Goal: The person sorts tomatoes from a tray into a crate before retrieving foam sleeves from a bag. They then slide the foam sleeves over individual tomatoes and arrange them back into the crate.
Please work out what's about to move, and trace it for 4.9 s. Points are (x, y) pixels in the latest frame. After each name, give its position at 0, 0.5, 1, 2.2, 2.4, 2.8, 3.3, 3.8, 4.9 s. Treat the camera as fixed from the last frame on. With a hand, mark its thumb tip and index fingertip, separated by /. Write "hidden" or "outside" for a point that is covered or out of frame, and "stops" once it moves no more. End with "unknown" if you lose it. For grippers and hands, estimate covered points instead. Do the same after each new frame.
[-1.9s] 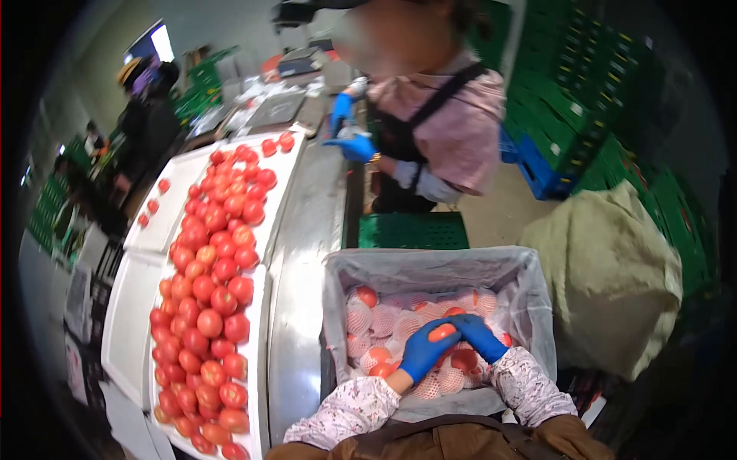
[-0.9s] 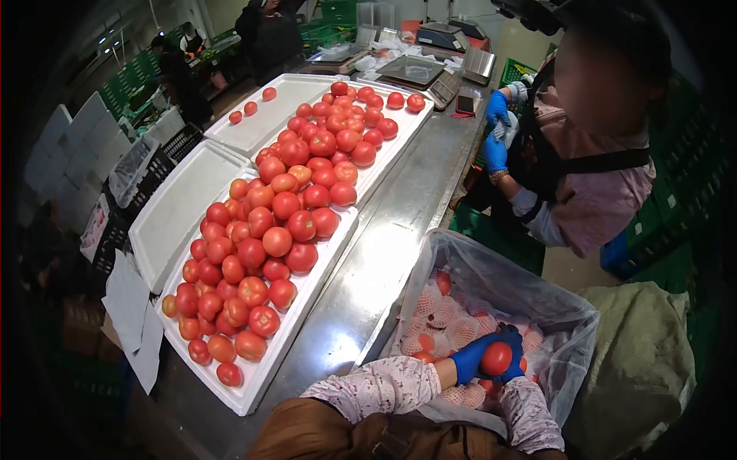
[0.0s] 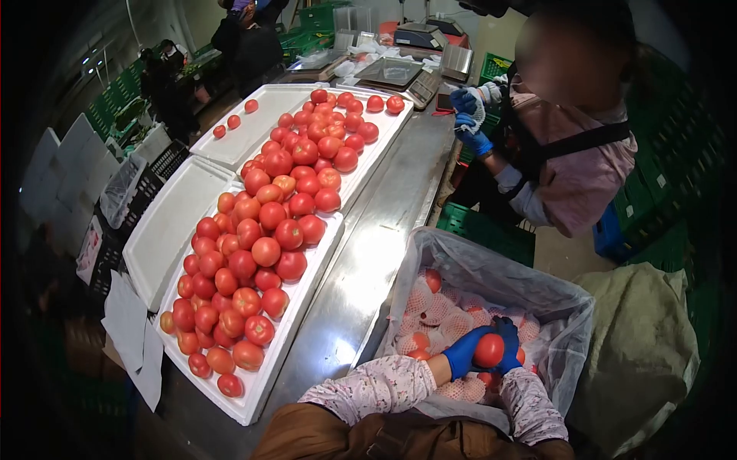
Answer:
red tomato: (489, 351) (492, 349) (484, 356) (492, 361) (485, 355) (476, 340) (475, 340) (489, 345) (486, 346)
large orange-red tomato: hidden hidden (524, 321) (516, 329) (503, 319) (489, 304) (487, 306) (499, 310) (497, 311)
small orange-red tomato: hidden hidden hidden (555, 362) (555, 362) (554, 345) (551, 322) (544, 329) (537, 331)
left hand: (495, 342)/(494, 331) (499, 332)/(505, 329) (498, 328)/(508, 343) (505, 333)/(505, 321) (486, 310)/(507, 335) (468, 297)/(496, 312) (465, 299)/(492, 317) (484, 305)/(502, 316) (485, 308)/(503, 317)
right hand: (486, 335)/(496, 318) (492, 329)/(493, 319) (543, 310)/(527, 304) (520, 348)/(530, 304) (537, 323)/(542, 292) (504, 359)/(515, 351) (548, 341)/(545, 295) (552, 312)/(535, 311) (518, 334)/(523, 316)

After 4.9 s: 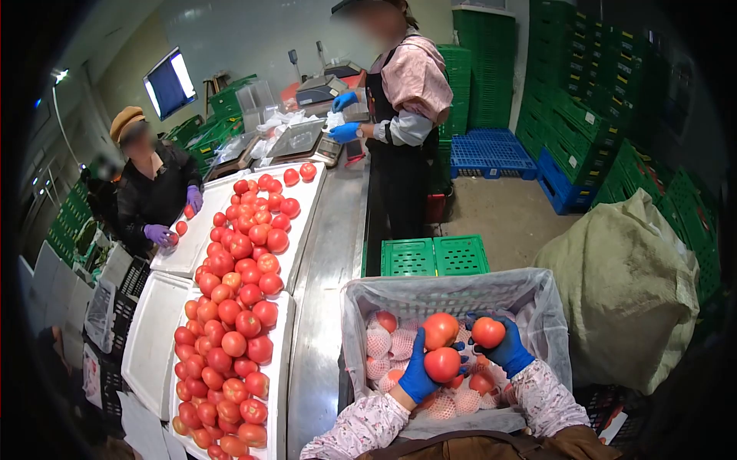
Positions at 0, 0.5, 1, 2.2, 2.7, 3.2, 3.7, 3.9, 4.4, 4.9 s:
red tomato: (442, 365) (443, 364) (442, 364) (444, 370) (443, 370) (444, 368) (375, 364) (273, 408) hidden hidden
large orange-red tomato: (440, 330) (441, 330) (438, 330) (441, 333) (439, 333) (440, 331) (353, 329) (243, 380) (193, 426) (185, 402)
small orange-red tomato: (488, 332) (487, 333) (487, 333) (467, 348) (463, 351) (463, 350) (379, 357) (261, 398) (229, 446) hidden
left hand: (424, 332)/(451, 332) (423, 331)/(452, 333) (439, 342)/(457, 336) (424, 338)/(450, 331) (429, 341)/(454, 335) (422, 344)/(447, 334) (378, 356)/(357, 325) (268, 389)/(262, 368) (199, 429)/(186, 430) (195, 403)/(171, 403)
right hand: (476, 340)/(474, 323) (477, 341)/(475, 323) (480, 333)/(476, 320) (475, 338)/(474, 315) (472, 338)/(461, 327) (471, 339)/(462, 322) (469, 339)/(462, 325) (462, 342)/(454, 335) (450, 349)/(442, 340) (443, 374)/(437, 358)

